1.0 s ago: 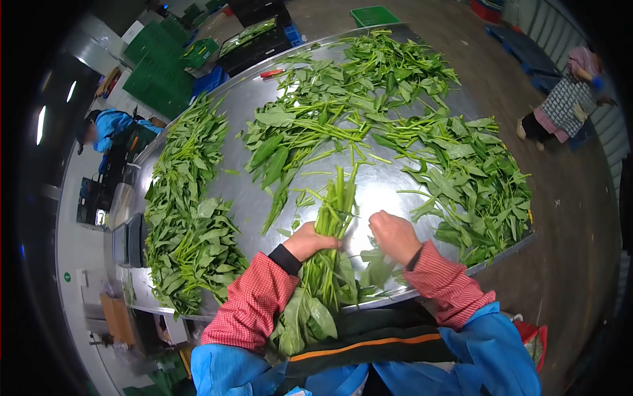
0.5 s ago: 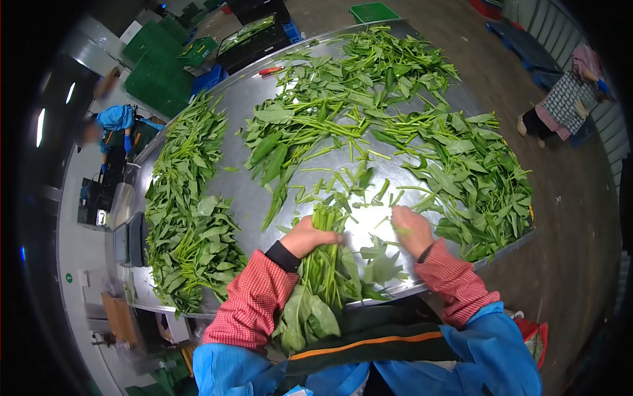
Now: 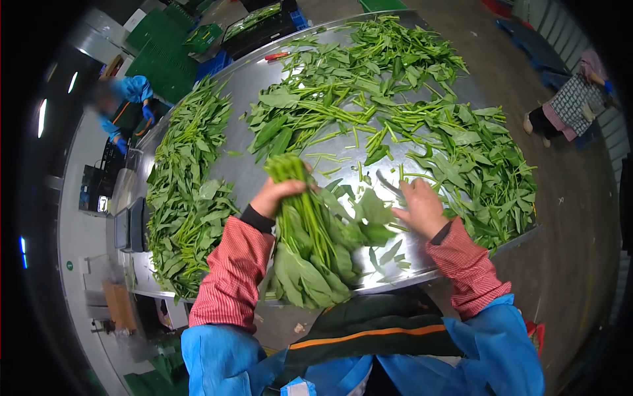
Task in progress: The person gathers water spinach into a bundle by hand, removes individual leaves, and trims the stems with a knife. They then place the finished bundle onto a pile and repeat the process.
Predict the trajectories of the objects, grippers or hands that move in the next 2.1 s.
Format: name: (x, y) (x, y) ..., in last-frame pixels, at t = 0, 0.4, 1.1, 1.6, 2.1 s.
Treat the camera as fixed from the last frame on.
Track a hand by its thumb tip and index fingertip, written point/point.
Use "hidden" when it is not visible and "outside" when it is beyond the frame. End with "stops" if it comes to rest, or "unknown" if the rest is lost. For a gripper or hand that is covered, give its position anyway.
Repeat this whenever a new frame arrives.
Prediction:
bundle of water spinach: (309, 233) (319, 227) (342, 210) (321, 212) (286, 214)
small steel-bladed knife: (394, 189) (396, 204) (400, 230) (400, 230) hidden
left hand: (303, 185)/(310, 168) (283, 161)/(304, 144) (358, 252)/(327, 214) (305, 237)/(274, 206) (277, 252)/(257, 211)
right hand: (393, 209)/(403, 184) (336, 224)/(328, 208) (352, 203)/(328, 211) (331, 268)/(329, 251) (362, 190)/(368, 177)

